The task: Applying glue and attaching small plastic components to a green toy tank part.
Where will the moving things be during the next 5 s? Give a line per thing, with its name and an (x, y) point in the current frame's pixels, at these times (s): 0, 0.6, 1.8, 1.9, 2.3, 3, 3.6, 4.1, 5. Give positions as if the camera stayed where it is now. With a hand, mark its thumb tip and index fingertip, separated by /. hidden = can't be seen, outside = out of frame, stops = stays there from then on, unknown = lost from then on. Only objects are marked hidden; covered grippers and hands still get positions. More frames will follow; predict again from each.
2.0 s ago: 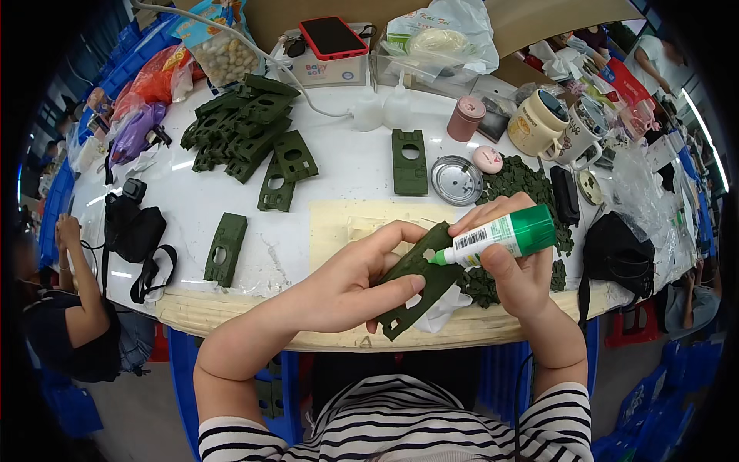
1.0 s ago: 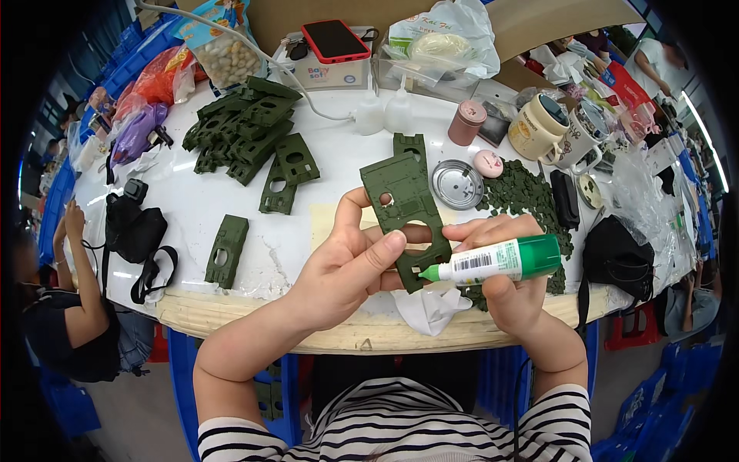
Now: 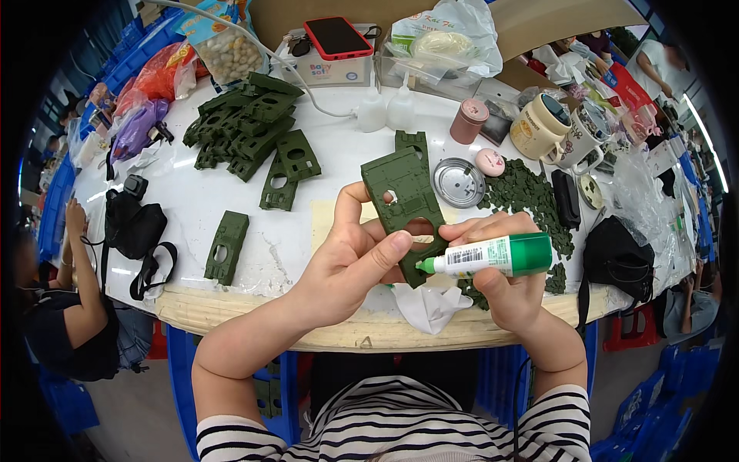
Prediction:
white and green glue bottle: (490, 256) (492, 255) (501, 247) (515, 241) (513, 236) (509, 240) (513, 234) (512, 244) (511, 244)

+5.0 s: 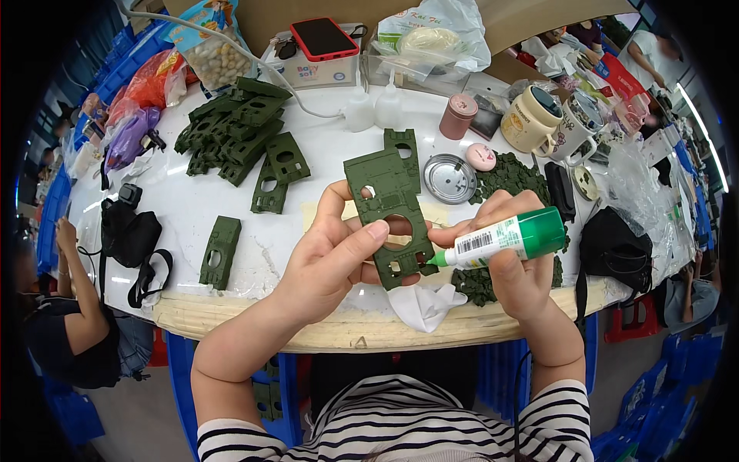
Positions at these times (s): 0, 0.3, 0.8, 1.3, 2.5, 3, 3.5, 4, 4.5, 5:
white and green glue bottle: (501, 239) (526, 212) (528, 191) (520, 191) (531, 188) (527, 181) (524, 184) (525, 187) (516, 188) (519, 189)
green toy tank hull: (389, 216) (389, 217) (262, 274) (280, 280) (270, 297) stops
green toy tank hull: (221, 252) (221, 252) (221, 252) (221, 252) (203, 375) (195, 358) (187, 340) stops
left hand: (381, 220)/(379, 189) (381, 221)/(384, 184) (253, 276)/(253, 240) (275, 272)/(268, 263) (206, 387)/(192, 373) (186, 340)/(174, 330) (191, 349)/(178, 332) (188, 356)/(171, 350) (180, 348)/(179, 344) (192, 347)/(200, 350)
right hand: (488, 261)/(475, 224) (558, 211)/(511, 204) (554, 186)/(523, 169) (536, 188)/(512, 166) (558, 188)/(514, 166) (549, 177)/(509, 161) (550, 179)/(509, 164) (549, 181)/(509, 167) (544, 180)/(502, 167) (546, 181)/(501, 168)

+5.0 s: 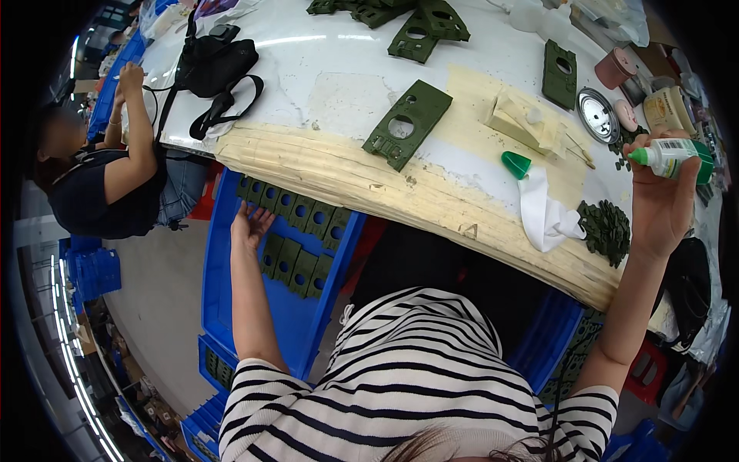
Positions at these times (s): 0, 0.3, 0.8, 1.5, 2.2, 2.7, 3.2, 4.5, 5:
white and green glue bottle: (672, 157) (672, 160) (671, 161) (662, 157) (670, 167) (666, 121) hidden (669, 154) (663, 155)
green toy tank hull: (445, 20) (445, 20) (445, 20) (445, 20) (451, 15) (581, 63) (550, 100) (553, 128) (551, 128)
left hand: (245, 200)/(252, 207) (269, 214)/(274, 223) (307, 228)/(307, 232) (401, 36)/(395, 21) (434, 39)/outside (563, 98)/(555, 8) (541, 133)/(552, 61) (546, 160)/(555, 85) (545, 159)/(556, 85)
right hand: (694, 165)/(663, 129) (693, 169)/(663, 133) (692, 165)/(662, 134) (674, 163)/(656, 134) (679, 173)/(658, 143) (681, 122)/(649, 93) unknown

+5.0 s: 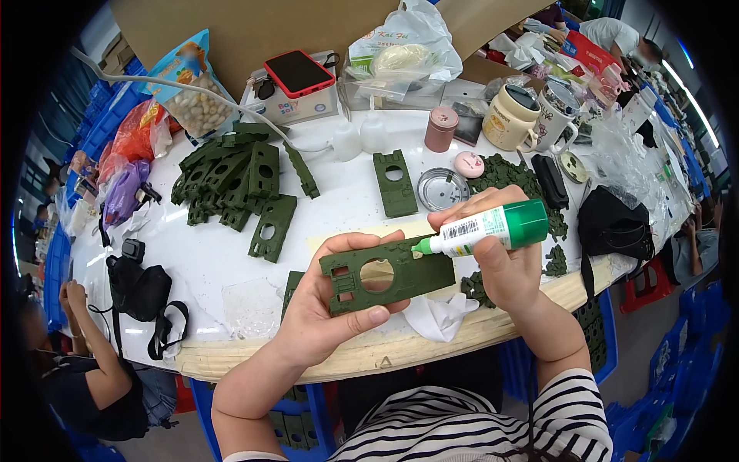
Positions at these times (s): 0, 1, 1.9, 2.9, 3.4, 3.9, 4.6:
white and green glue bottle: (485, 230) (484, 233) (463, 268) (451, 275) (456, 274) (465, 264) (478, 248)
green toy tank hull: (387, 275) hidden (422, 328) (422, 333) (422, 334) (422, 335) (413, 333)
right hand: (473, 249)/(468, 210) (471, 251)/(463, 214) (465, 306)/(443, 256) (440, 318)/(428, 263) (450, 307)/(433, 263) unknown

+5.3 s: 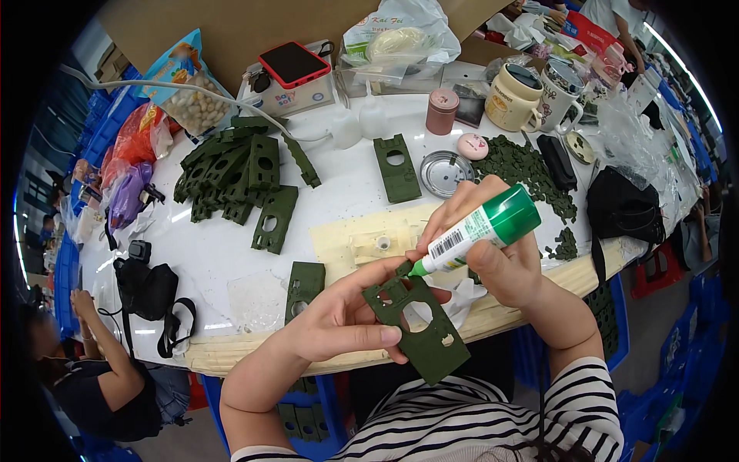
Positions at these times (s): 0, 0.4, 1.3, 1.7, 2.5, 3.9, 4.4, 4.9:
white and green glue bottle: (478, 231) (481, 231) (482, 234) (497, 282) hidden (378, 325) (378, 325) (373, 317)
green toy tank hull: (417, 321) (416, 322) (414, 322) (304, 218) (254, 119) (338, 145) (300, 137) (242, 280)
left hand: (405, 335)/(424, 258) (405, 336)/(424, 255) (404, 335)/(423, 254) (254, 235)/(271, 168) (290, 109)/(230, 114) (387, 142)/(316, 121) (357, 132)/(273, 114) (243, 291)/(211, 266)
right hand: (478, 257)/(455, 221) (488, 252)/(455, 225) (482, 261)/(454, 227) (471, 315)/(452, 266) (302, 345)/(277, 313) (285, 371)/(284, 345) (290, 412)/(282, 393) (404, 343)/(374, 336)

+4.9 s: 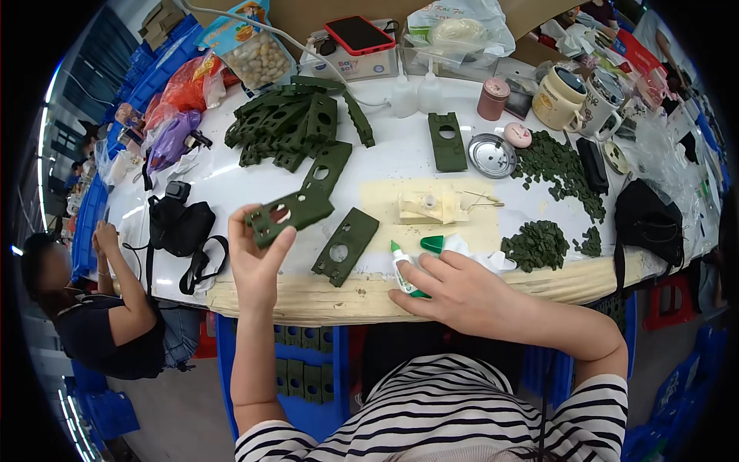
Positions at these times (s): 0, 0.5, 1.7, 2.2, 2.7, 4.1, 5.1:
white and green glue bottle: (408, 273) (408, 282) (671, 174) (525, 142) (594, 141) (498, 165) (502, 165)
green toy tank hull: (290, 215) (311, 232) (314, 218) stops
green toy tank hull: (327, 169) (327, 169) (337, 153) (433, 186) (408, 195) (412, 207) (412, 205)
left hand: (286, 228)/(258, 201) (311, 257)/(282, 246) (331, 177)/(325, 142) (424, 225)/(414, 153) (406, 220)/(397, 161) (422, 240)/(406, 174) (422, 236)/(405, 174)
right hand: (432, 303)/(406, 290) (434, 301)/(418, 294) (685, 175)/(647, 149) (591, 110)/(526, 111) (632, 147)/(575, 118) (488, 173)/(483, 154) (499, 170)/(488, 152)

